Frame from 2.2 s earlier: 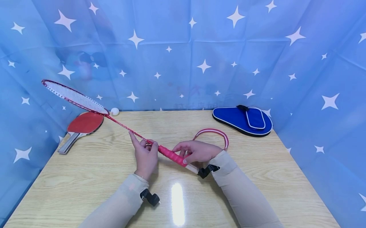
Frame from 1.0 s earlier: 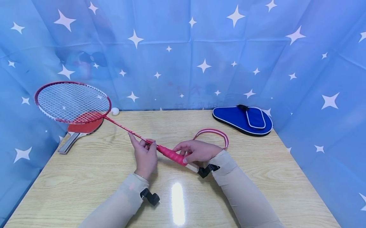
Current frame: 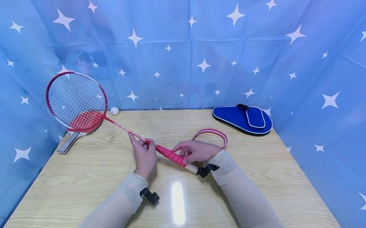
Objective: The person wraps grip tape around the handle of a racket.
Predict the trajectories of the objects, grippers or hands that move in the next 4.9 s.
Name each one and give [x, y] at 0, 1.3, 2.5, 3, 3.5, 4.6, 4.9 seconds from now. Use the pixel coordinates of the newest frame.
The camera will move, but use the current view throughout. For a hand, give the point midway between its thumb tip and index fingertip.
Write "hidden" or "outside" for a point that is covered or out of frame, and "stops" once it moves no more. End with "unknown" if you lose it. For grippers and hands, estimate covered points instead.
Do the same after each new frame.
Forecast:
red badminton racket: [117, 125] [117, 126] [119, 122] [121, 116] [119, 117] [116, 120] [116, 120]
left hand: [144, 136] [144, 136] [145, 133] [146, 130] [144, 129] [140, 131] [139, 130]

